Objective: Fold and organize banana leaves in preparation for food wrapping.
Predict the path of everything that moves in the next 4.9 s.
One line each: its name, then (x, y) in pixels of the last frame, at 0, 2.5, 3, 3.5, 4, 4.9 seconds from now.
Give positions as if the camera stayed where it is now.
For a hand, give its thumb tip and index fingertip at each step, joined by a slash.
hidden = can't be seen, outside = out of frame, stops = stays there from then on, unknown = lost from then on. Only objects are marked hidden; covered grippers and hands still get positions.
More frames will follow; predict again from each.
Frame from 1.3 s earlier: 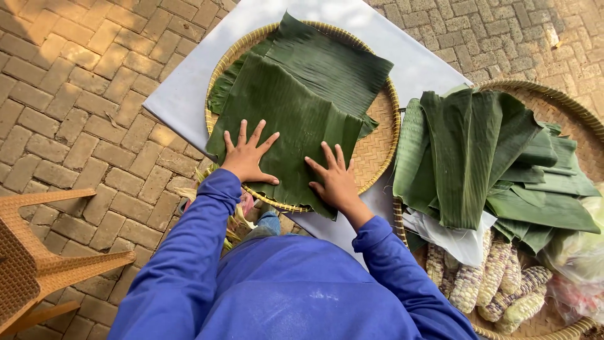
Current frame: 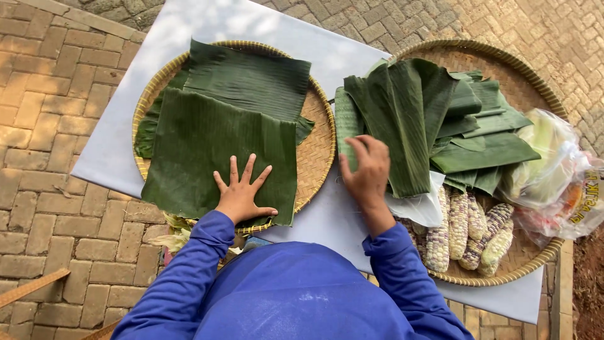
banana leaf sheet with pale underside: (401, 123) hidden hidden hidden (451, 141) (449, 155)
dark ribbed banana leaf sheet: hidden (410, 206) (375, 225) (375, 217) stops
left hand: (278, 213)/(272, 166) (356, 229)/(393, 224) (342, 256)/(368, 248) (477, 200)/(483, 173) (349, 156)/(357, 136) (360, 148)/(357, 146)

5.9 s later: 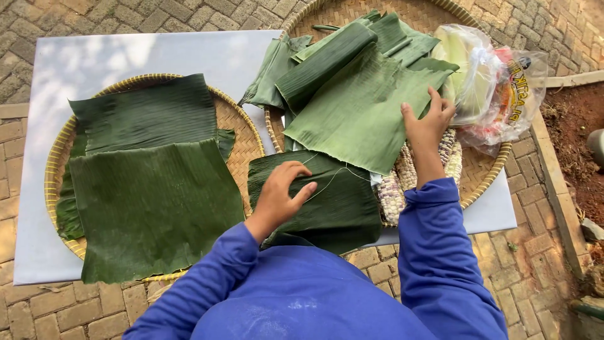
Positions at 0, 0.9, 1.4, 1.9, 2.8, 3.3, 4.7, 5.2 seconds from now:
banana leaf sheet with pale underside: (366, 111) (412, 108) (501, 58) (158, 122) (188, 173) (177, 179) (207, 174) (208, 170)
left hand: (313, 186)/(308, 174) (352, 173)/(346, 164) (336, 224)/(333, 226) (156, 200)/(195, 179) (167, 214)/(146, 197) (250, 249)/(242, 199) (239, 159)/(229, 136) (226, 187)/(212, 163)
right hand: (401, 107)/(422, 89) (415, 94)/(430, 68) (562, 21)/outside (230, 156)/(210, 177) (250, 148)/(246, 156) (289, 201)/(278, 202) (324, 228)/(302, 225) (237, 121)/(245, 109)

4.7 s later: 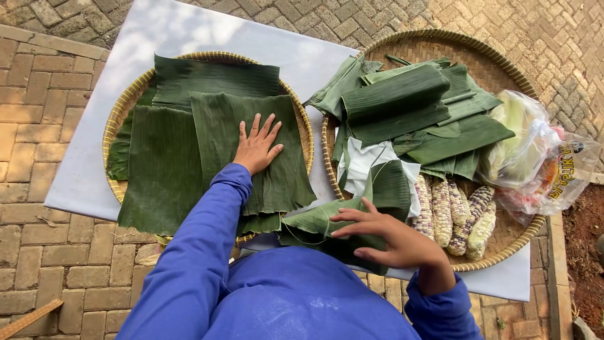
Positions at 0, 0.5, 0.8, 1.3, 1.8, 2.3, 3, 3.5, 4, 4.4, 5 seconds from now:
banana leaf sheet with pale underside: (251, 151) (255, 148) (258, 142) (250, 138) (250, 138) (250, 138) (246, 136) (241, 134) (242, 140) stops
dark ribbed banana leaf sheet: (354, 215) (354, 215) (354, 215) (354, 215) (340, 214) (324, 213) (324, 213) (324, 213) (324, 213) (324, 213) (348, 215)
left hand: (281, 147)/(279, 123) (261, 169)/(256, 142) (267, 168)/(261, 140) (268, 176)/(258, 139) (286, 183)/(290, 155) (290, 177)/(296, 160) (289, 180)/(291, 164) (274, 187)/(280, 159) (243, 217)/(256, 193) (240, 215)/(258, 205) (267, 201)/(275, 184)
right hand: (360, 238)/(339, 227) (292, 112)/(302, 103) (294, 100)/(299, 95) (271, 172)/(263, 132) (317, 176)/(315, 170) (306, 176)/(295, 161) (295, 176)/(291, 176) (285, 210)/(270, 207) (270, 199)/(263, 193) (277, 200)/(265, 199) (313, 236)/(305, 224)

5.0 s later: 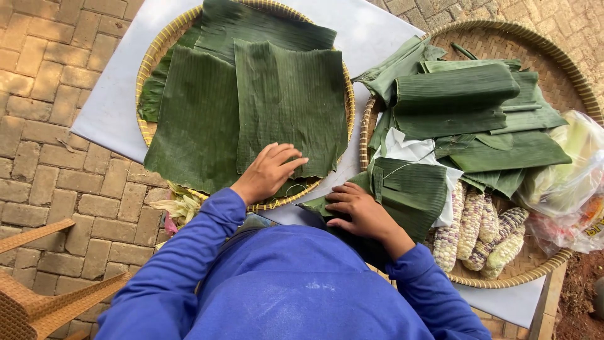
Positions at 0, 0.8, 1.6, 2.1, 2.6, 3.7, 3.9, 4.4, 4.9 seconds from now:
dark ribbed banana leaf sheet: (382, 208) (385, 178) stops
left hand: (292, 175)/(304, 160) (309, 164)/(320, 147) (297, 159)/(318, 153) (297, 158)/(313, 144) (312, 169)/(318, 159) (199, 134)/(191, 108) (164, 138)/(145, 133) (189, 144)/(189, 133) (177, 142)/(182, 110)
right hand: (332, 220)/(327, 206) (336, 147)/(330, 140) (338, 134)/(330, 130) (319, 146)/(314, 126) (337, 156)/(331, 156) (274, 115)/(275, 82) (227, 133)/(220, 110) (195, 165)/(201, 134) (205, 173)/(207, 132)

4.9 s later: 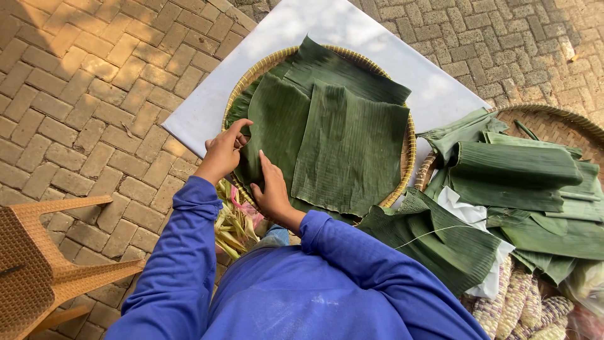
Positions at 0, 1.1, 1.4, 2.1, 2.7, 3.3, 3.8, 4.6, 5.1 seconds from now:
rounded dark green leaf piece: (241, 104) (241, 104) (241, 104) (245, 96) (255, 85) (247, 84) (239, 92) stops
left hand: (236, 151)/(249, 124) (232, 150)/(230, 126) (240, 147)/(233, 129) (242, 118)/(232, 106) (244, 119)/(255, 98) (228, 121)/(237, 92) (217, 114)/(219, 90) (218, 124)/(213, 114) (218, 130)/(212, 118)
right hand: (252, 185)/(265, 148) (244, 199)/(244, 173) (242, 206)/(243, 178) (289, 139)/(293, 115) (289, 137)/(294, 111) (286, 134)/(292, 108) (276, 134)/(281, 104) (272, 131)/(272, 104) (230, 117)/(221, 113)

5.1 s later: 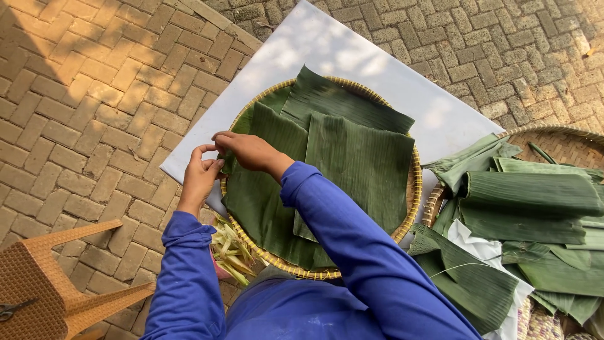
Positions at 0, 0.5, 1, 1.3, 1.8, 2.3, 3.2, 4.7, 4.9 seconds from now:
left hand: (222, 161)/(215, 149) (235, 165)/(223, 161) (227, 163)/(222, 168) (235, 165)/(223, 162) (230, 163)/(225, 152) (263, 173)/(261, 157) (329, 167)/(318, 130) stops
right hand: (234, 150)/(225, 147) (227, 145)/(224, 140) (235, 151)/(232, 130) (238, 167)/(234, 142) (247, 161)/(245, 137) (266, 141)/(265, 120) (310, 88)/(302, 70) (313, 108)/(311, 91) (307, 96)/(308, 92)

